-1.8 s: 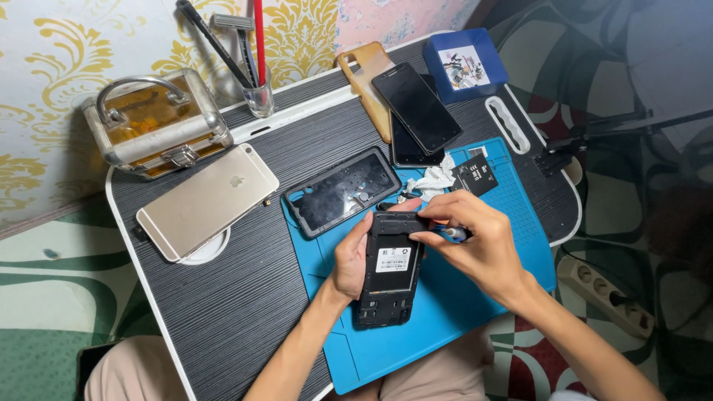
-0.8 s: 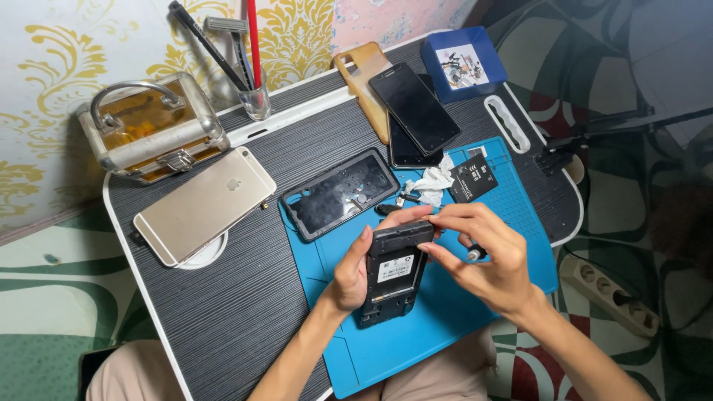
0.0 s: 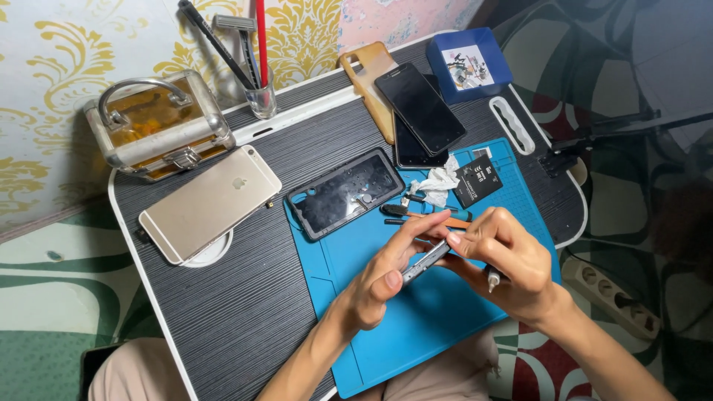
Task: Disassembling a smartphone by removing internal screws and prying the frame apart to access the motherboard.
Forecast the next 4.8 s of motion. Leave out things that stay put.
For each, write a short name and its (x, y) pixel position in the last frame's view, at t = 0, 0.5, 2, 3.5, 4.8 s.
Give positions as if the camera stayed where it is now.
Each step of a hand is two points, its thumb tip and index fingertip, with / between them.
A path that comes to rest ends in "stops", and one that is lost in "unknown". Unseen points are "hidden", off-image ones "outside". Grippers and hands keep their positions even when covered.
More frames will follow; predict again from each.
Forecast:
smartphone body with motherboard: (421, 263) (410, 249) (401, 261) (405, 261) (405, 269)
black plastic phone midframe: (426, 266) (412, 263) (399, 265) stops
blue-handled screwdriver: (494, 275) (488, 277) (400, 204) (386, 213) (461, 220)
left hand: (400, 285)/(452, 215) (381, 265)/(426, 195) (392, 211)/(424, 221) (375, 212)/(405, 211) (392, 245)/(421, 226)
right hand: (437, 248)/(440, 244) (433, 246)/(443, 229) (397, 228)/(398, 206) (397, 224)/(401, 223) (417, 241)/(415, 192)

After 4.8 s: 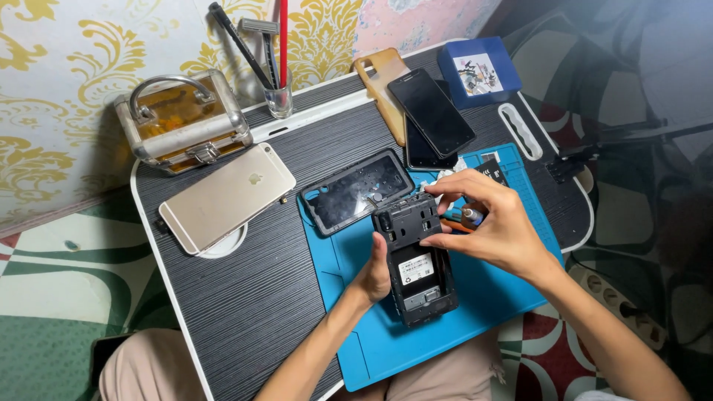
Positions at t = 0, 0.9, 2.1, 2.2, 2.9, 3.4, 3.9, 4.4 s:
smartphone body with motherboard: (416, 264) (416, 266) (415, 272) (415, 272) (410, 266) (405, 251) (404, 257) (401, 249)
black plastic phone midframe: (414, 260) (417, 263) (426, 271) (427, 272) (432, 265) (494, 211) (462, 232) (451, 222)
blue-handled screwdriver: (471, 217) (454, 230) (434, 248) (437, 246) (443, 215) (517, 159) (503, 196) (505, 209)
left hand: (403, 241)/(431, 224) (369, 216)/(442, 214) (378, 221)/(444, 232) (379, 224)/(442, 237) (380, 214)/(442, 221) (357, 200)/(437, 225) (368, 197)/(442, 203) (360, 194)/(431, 193)
right hand: (428, 236)/(428, 189) (432, 236)/(424, 202) (420, 247)/(408, 212) (419, 247)/(408, 212) (418, 230)/(408, 195) (480, 184)/(487, 125) (459, 218)/(481, 169) (493, 188)/(477, 182)

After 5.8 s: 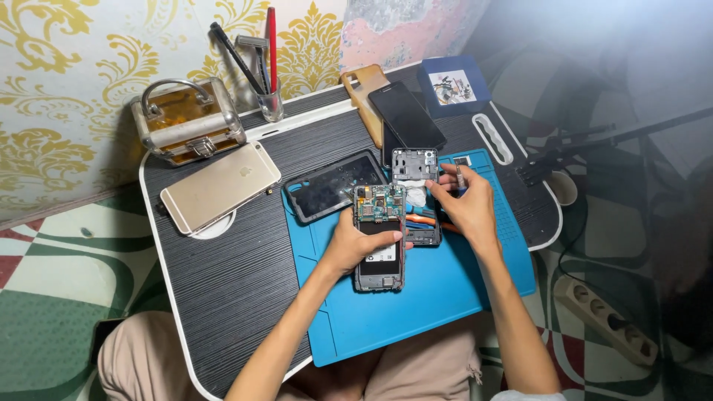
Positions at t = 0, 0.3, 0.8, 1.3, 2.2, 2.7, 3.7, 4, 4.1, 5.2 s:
blue-handled screwdriver: (461, 184) (468, 185) (436, 256) (433, 243) (425, 256) (436, 270) (425, 258) stops
left hand: (406, 239)/(397, 210) (401, 236)/(392, 210) (403, 239)/(392, 212) (399, 226)/(392, 216) (394, 220)/(392, 214) (394, 217)/(396, 217) (393, 217)/(390, 212) (392, 214)/(396, 212) (393, 214)/(398, 212) (408, 220)/(401, 215)
right hand: (429, 186)/(444, 168) (468, 189)/(465, 167) (419, 240)/(431, 206) (418, 239)/(427, 239) (414, 253)/(404, 244) (426, 265)/(418, 256) (402, 258)/(403, 251) (430, 249)/(414, 246) (457, 231)/(444, 222) (449, 212)/(444, 211)

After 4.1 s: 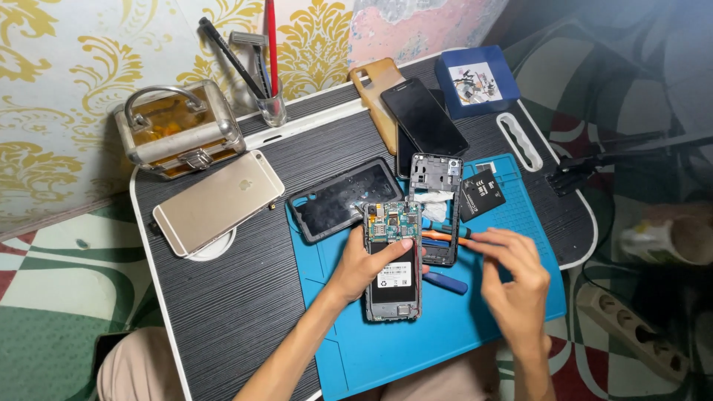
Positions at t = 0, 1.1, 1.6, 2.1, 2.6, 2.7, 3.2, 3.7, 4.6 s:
thin black metal-tipped tool: hidden hidden hidden (470, 214) (489, 280) (489, 280) (489, 280) (489, 271) (443, 230)
left hand: (411, 241)/(416, 235) (430, 253)/(421, 243) (429, 250)/(420, 240) (428, 252)/(416, 242) (415, 249)/(414, 241) (414, 244)/(414, 242) (412, 241)/(416, 252) (410, 238)/(412, 258) (414, 238)/(410, 260)
right hand: (484, 257)/(468, 247) (473, 233)/(467, 231) (460, 223)/(460, 225) (480, 212)/(476, 211) (527, 263)/(527, 256) (513, 280)/(511, 272) (490, 281)/(501, 268) (474, 279)/(474, 271) (443, 221)/(443, 221)

